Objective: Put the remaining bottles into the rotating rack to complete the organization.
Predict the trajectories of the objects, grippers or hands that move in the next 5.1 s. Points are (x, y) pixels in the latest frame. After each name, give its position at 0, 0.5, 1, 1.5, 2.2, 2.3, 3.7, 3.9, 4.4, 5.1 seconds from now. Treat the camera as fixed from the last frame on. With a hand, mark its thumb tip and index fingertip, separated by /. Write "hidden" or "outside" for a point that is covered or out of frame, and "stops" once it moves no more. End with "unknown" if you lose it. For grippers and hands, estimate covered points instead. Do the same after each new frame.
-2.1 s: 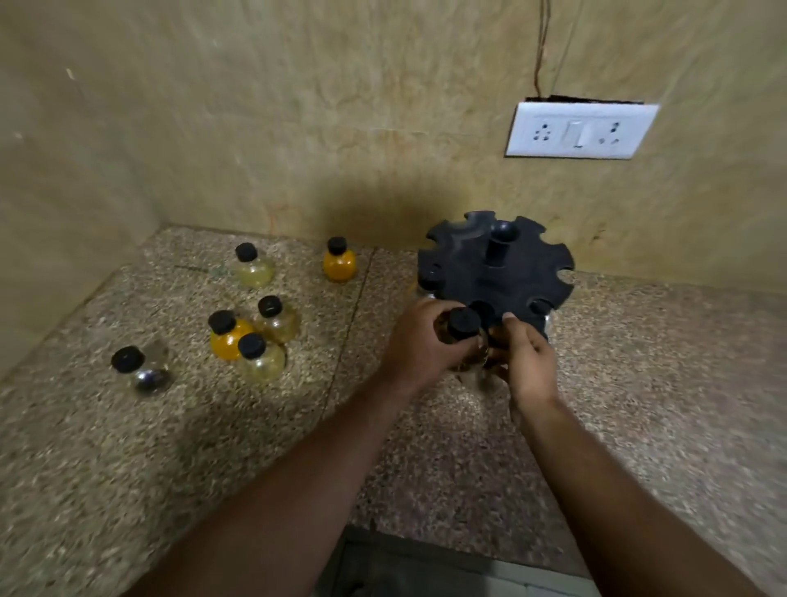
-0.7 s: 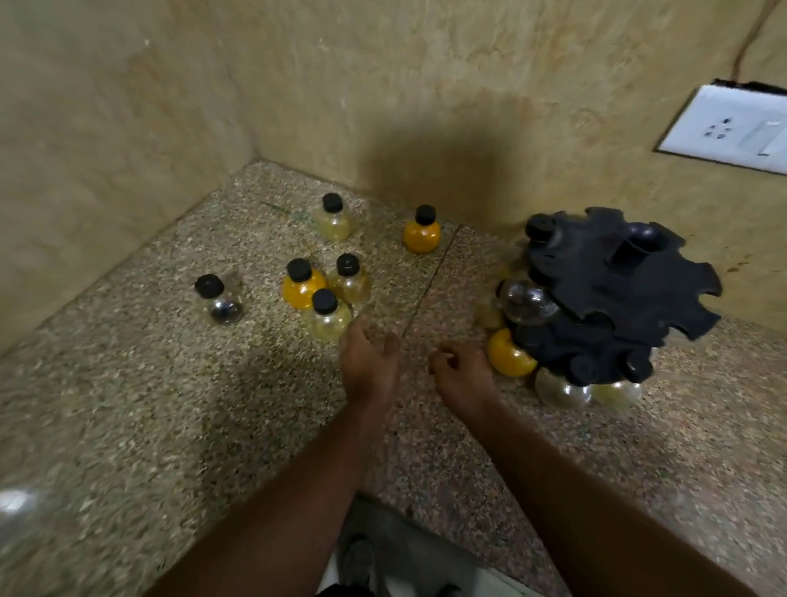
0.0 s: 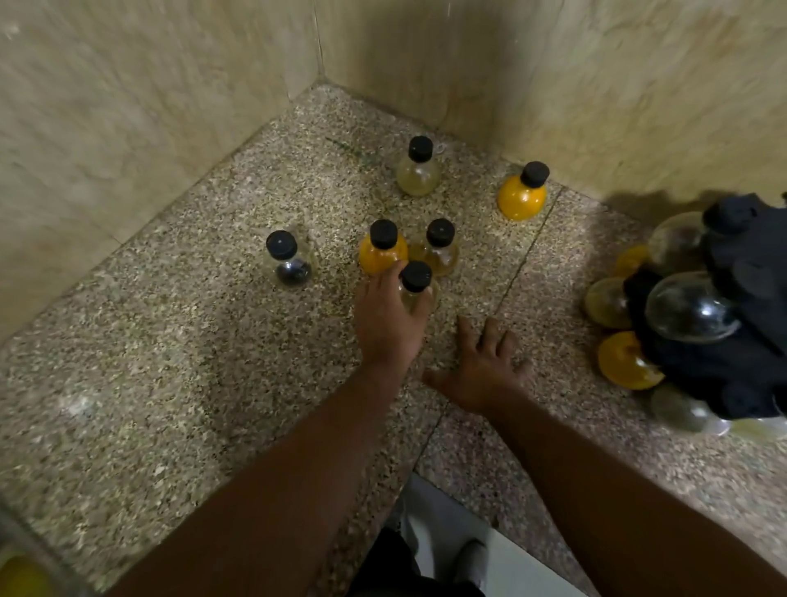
black rotating rack: (738, 308) (738, 308) (738, 308) (755, 277) (748, 278) (756, 282) (735, 308) (735, 308) (735, 308) (751, 278)
pale yellow round bottle with black cap: (417, 288) (471, 306) (683, 376) outside (741, 334) (725, 321) (710, 296) stops
amber round bottle with black cap: (438, 249) (438, 249) (438, 249) (438, 249) (438, 249) (438, 249) (442, 242) (449, 250) (512, 284) (727, 412)
left hand: (430, 287)/(404, 266) (493, 308)/(462, 278) (714, 382)/(677, 331) outside (757, 322)/(724, 273) (704, 307)/(678, 268) (453, 237)/(432, 210) (463, 244)/(438, 213) (542, 286)/(520, 248) outside/(760, 369)
right hand: (421, 368)/(465, 314) (483, 350)/(512, 312) (750, 380)/(722, 376) outside outside/(767, 371) (765, 378)/(729, 366) (433, 324)/(468, 274) (454, 315)/(473, 274) (543, 322)/(547, 301) outside

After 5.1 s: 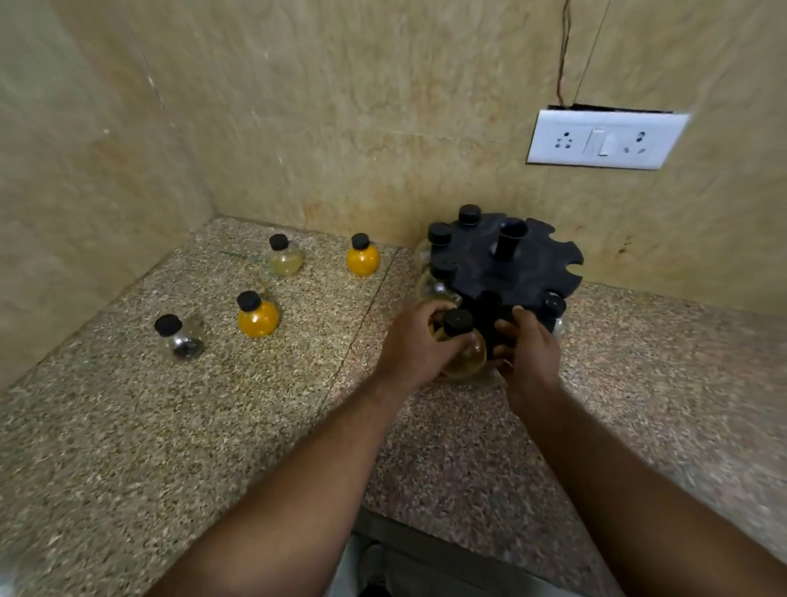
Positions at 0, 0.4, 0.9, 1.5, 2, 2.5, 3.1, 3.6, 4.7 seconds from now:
amber round bottle with black cap: (462, 346) (492, 321) (474, 311) (432, 272) stops
orange round bottle with black cap: (362, 256) (362, 256) (362, 256) (362, 256) (362, 256) (366, 254) (362, 254) (362, 261) (469, 317)
left hand: (475, 337)/(455, 309) (507, 316)/(492, 279) (481, 298)/(466, 268) (388, 283)/(382, 275) (352, 267)/(334, 258) (366, 248)/(353, 233) (365, 243)/(354, 230) (369, 248)/(351, 230) (485, 304)/(474, 277)
right hand: (515, 312)/(502, 317) (521, 299)/(513, 304) (502, 299)/(496, 307) (398, 307)/(393, 321) (348, 302)/(368, 291) (340, 309)/(369, 284) (340, 306)/(367, 283) (340, 303)/(366, 286) (512, 292)/(501, 299)

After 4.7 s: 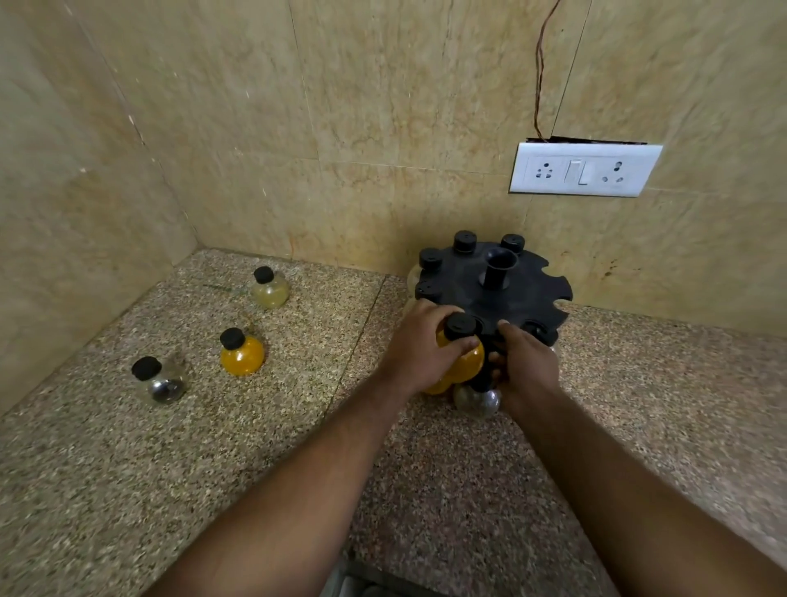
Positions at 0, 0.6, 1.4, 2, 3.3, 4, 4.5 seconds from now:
black rotating rack: (494, 295) (498, 297) (465, 323) (465, 323) (465, 323) (496, 290) (498, 290)
orange round bottle with black cap: (460, 352) (460, 340) (426, 308) stops
orange round bottle with black cap: (241, 353) (241, 353) (241, 353) (247, 349) (373, 359) (477, 349) (485, 347)
left hand: (475, 340)/(462, 312) (466, 324)/(445, 292) (272, 366)/(253, 364) (245, 338)/(225, 329) (381, 350)/(358, 325) (484, 341)/(474, 310) (490, 337)/(476, 305)
right hand: (501, 326)/(491, 333) (498, 331)/(481, 344) (306, 375)/(313, 367) (254, 414)/(285, 359) (397, 352)/(403, 349) (509, 328)/(499, 333) (514, 326)/(502, 326)

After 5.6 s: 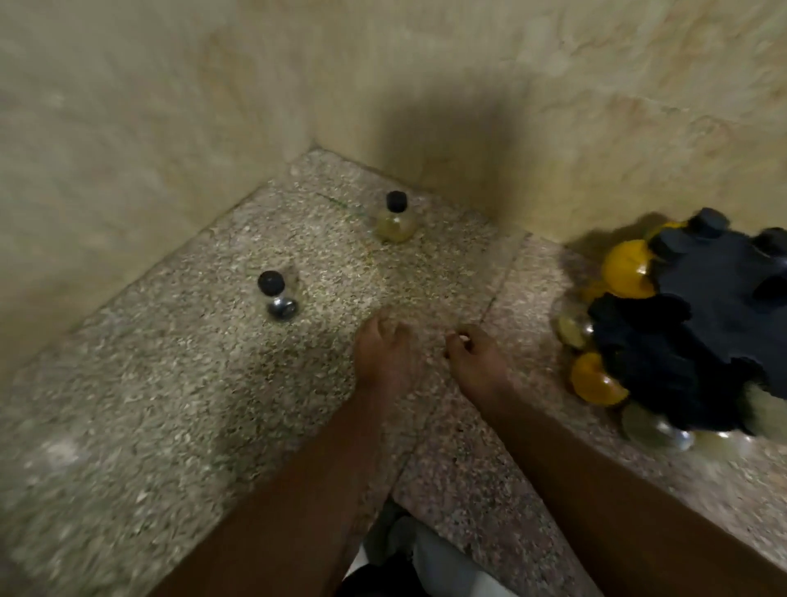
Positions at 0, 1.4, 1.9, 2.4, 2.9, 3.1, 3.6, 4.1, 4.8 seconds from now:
black rotating rack: (703, 326) (703, 326) (703, 326) (736, 320) (724, 312) (717, 309) (712, 303) (704, 305) (684, 341)
clear round bottle with dark contents: (278, 297) (340, 292) (488, 313) (635, 357) (660, 353) (652, 352) (695, 375) (697, 377) (652, 340)
left hand: (405, 317)/(387, 315) (341, 280)/(322, 264) (511, 310)/(482, 275) (678, 352)/(649, 305) (715, 350)/(683, 298) (708, 348)/(678, 297) (740, 373)/(743, 327) (745, 367)/(739, 325) (491, 289)/(472, 268)
right hand: (449, 328)/(444, 332) (366, 305)/(383, 279) (541, 323)/(537, 312) (727, 359)/(705, 356) (721, 356)/(702, 361) (740, 364)/(725, 366) (778, 371)/(764, 369) (776, 375)/(772, 385) (512, 328)/(512, 327)

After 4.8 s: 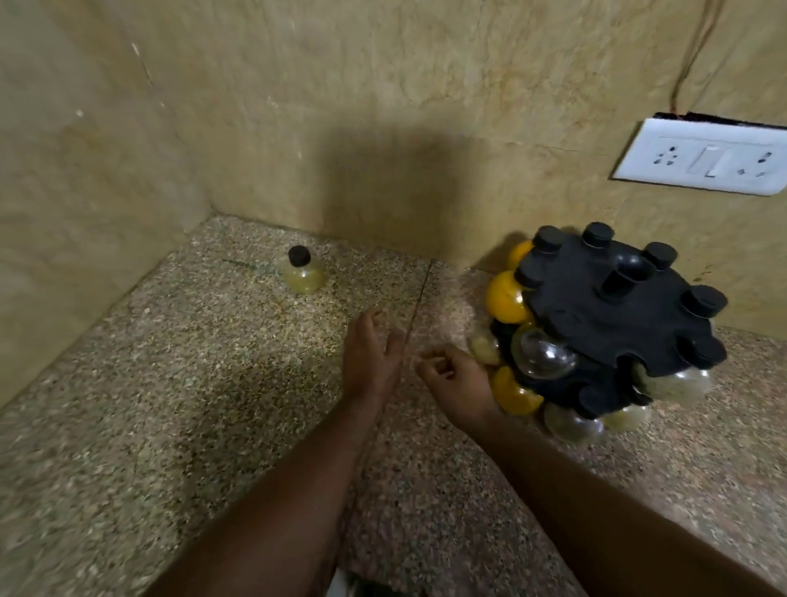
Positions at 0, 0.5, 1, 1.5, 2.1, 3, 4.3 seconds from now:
black rotating rack: (605, 318) (605, 318) (605, 318) (605, 318) (605, 318) (572, 300) (584, 294)
pale yellow round bottle with black cap: (304, 272) (304, 272) (302, 270) (314, 281) (388, 306) (585, 410) (592, 366)
left hand: (397, 325)/(378, 308) (312, 295)/(283, 281) (306, 267)/(291, 247) (324, 278)/(302, 258) (408, 309)/(384, 286) (624, 417)/(596, 368) (615, 359)/(585, 321)
right hand: (420, 360)/(421, 358) (332, 336)/(350, 305) (313, 342)/(336, 298) (327, 334)/(347, 299) (432, 332)/(431, 331) (682, 363)/(670, 382) (629, 357)/(625, 376)

